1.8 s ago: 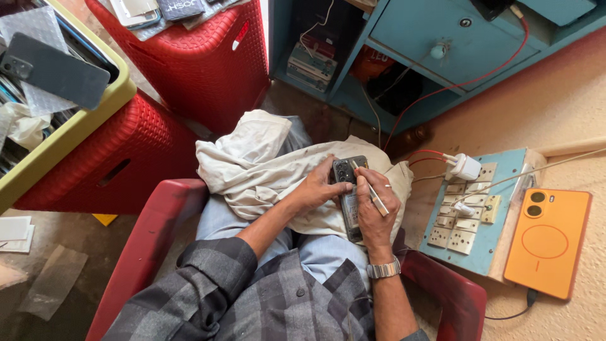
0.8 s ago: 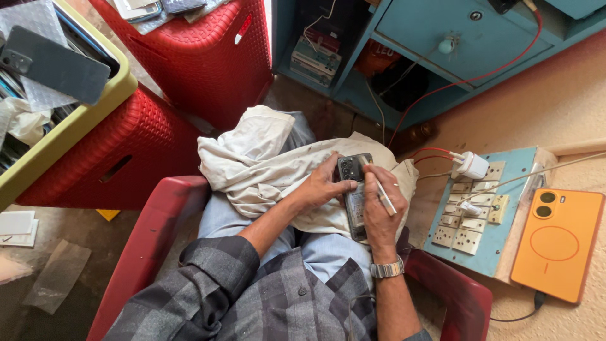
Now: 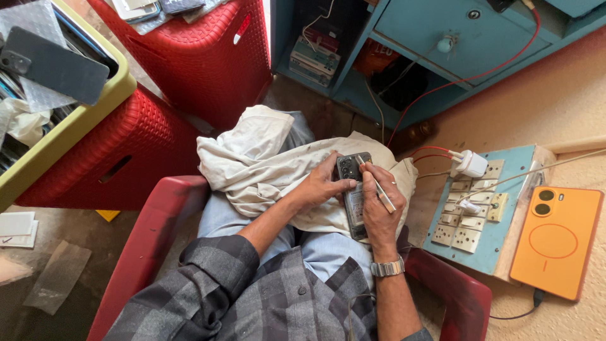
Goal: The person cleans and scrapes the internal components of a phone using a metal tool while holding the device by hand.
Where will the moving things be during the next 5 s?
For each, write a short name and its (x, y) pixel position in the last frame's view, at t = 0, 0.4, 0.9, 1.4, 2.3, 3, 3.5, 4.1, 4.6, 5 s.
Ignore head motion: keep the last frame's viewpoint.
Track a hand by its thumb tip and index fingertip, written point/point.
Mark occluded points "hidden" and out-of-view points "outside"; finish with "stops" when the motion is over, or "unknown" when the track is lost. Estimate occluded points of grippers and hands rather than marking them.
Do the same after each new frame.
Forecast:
slim metal scraping tool: (377, 186) (377, 186) (376, 185) (373, 185) (374, 185) (376, 185) (379, 184) (378, 185) (382, 182) (389, 182)
left hand: (354, 183)/(351, 167) (355, 182)/(350, 166) (354, 182)/(342, 156) (354, 182)/(347, 158) (353, 182)/(349, 164) stops
right hand: (367, 175)/(365, 165) (367, 176)/(366, 165) (364, 175)/(364, 166) (361, 175)/(359, 166) (364, 175)/(362, 166) (365, 175)/(363, 166) (370, 174)/(367, 164) (367, 174)/(364, 165) (372, 172)/(370, 161) (379, 170)/(380, 159)

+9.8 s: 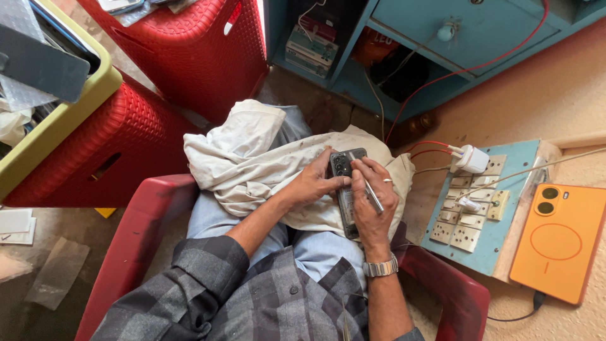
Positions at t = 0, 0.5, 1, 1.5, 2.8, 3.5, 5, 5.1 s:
dark opened smartphone: (350, 191) (350, 192) (355, 178) (355, 179) (361, 174) stops
slim metal scraping tool: (366, 185) (373, 187) (416, 184) (370, 197) (345, 198) (341, 198) (342, 199) (349, 195)
left hand: (349, 180)/(344, 162) (349, 180)/(344, 162) (338, 175)/(331, 148) (333, 175)/(343, 177) (335, 181)/(341, 183) stops
right hand: (356, 173)/(357, 162) (364, 172)/(364, 160) (410, 170)/(412, 155) (358, 185)/(357, 171) (332, 189)/(334, 174) (329, 188)/(330, 176) (330, 188)/(331, 174) (338, 185)/(339, 173)

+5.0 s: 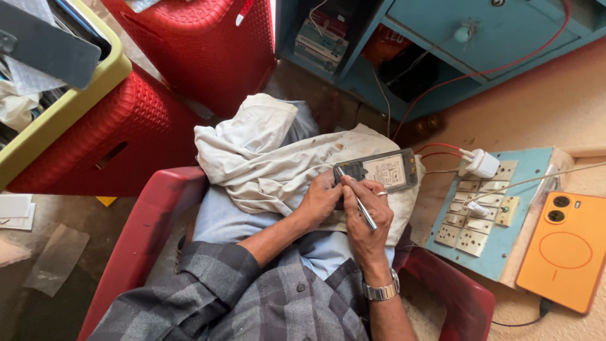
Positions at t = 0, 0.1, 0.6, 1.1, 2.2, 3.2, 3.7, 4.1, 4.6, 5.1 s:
slim metal scraping tool: (358, 200) (365, 196) (357, 195) (359, 195) (380, 192) (396, 191) (363, 195) (367, 195) (392, 192) (388, 190)
left hand: (349, 180)/(354, 183) (350, 180)/(356, 182) (349, 179)/(353, 179) (349, 177)/(353, 178) (351, 177)/(356, 173) (353, 179)/(360, 172) (348, 177)/(351, 175) (347, 180)/(350, 179) (351, 175)/(350, 163) (325, 143)/(330, 149)
right hand: (345, 188)/(347, 174) (354, 185)/(355, 173) (344, 185)/(346, 172) (347, 185)/(348, 171) (370, 178)/(372, 167) (390, 174)/(391, 164) (350, 181)/(352, 168) (351, 185)/(351, 169) (383, 178)/(379, 166) (379, 178)/(375, 165)

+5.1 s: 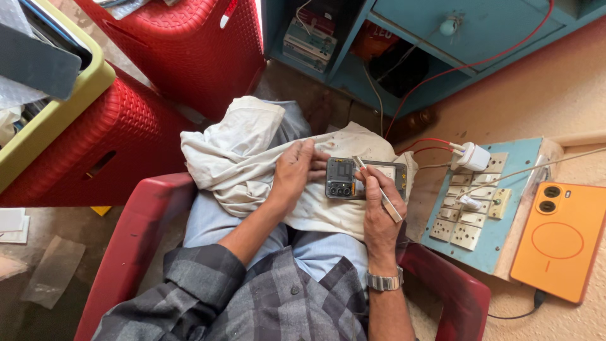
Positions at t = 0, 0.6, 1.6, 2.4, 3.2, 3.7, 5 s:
dark opened smartphone: (365, 180) (349, 198) (345, 197) (345, 198) (356, 185) (363, 182) (359, 187)
slim metal scraping tool: (380, 190) (381, 194) (365, 193) (361, 197) (412, 196) (371, 204) (411, 202)
left hand: (317, 145)/(323, 151) (333, 174)/(348, 160) (340, 184)/(348, 158) (338, 184)/(348, 158) (337, 175)/(336, 151) (340, 190)/(342, 167) (336, 191)/(342, 172)
right hand: (370, 179)/(367, 166) (368, 183)/(367, 171) (351, 180)/(353, 170) (345, 185)/(345, 174) (404, 181)/(402, 170) (358, 189)/(359, 179) (404, 186)/(407, 176)

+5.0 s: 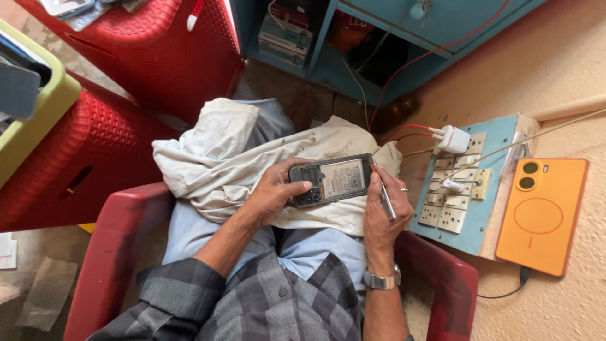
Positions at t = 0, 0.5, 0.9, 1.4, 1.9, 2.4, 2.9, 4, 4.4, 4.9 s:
slim metal scraping tool: (383, 191) (372, 191) (380, 192) (382, 190) (372, 187) (369, 187) (364, 188) (353, 192) (357, 192) (351, 189)
right hand: (375, 175)/(378, 165) (362, 177)/(364, 166) (369, 177)/(374, 166) (371, 176)/(376, 165) (361, 172)/(366, 163) (357, 174)/(359, 164) (352, 178)/(355, 165) (338, 179)/(340, 166) (343, 175)/(345, 163) (337, 177)/(340, 166)

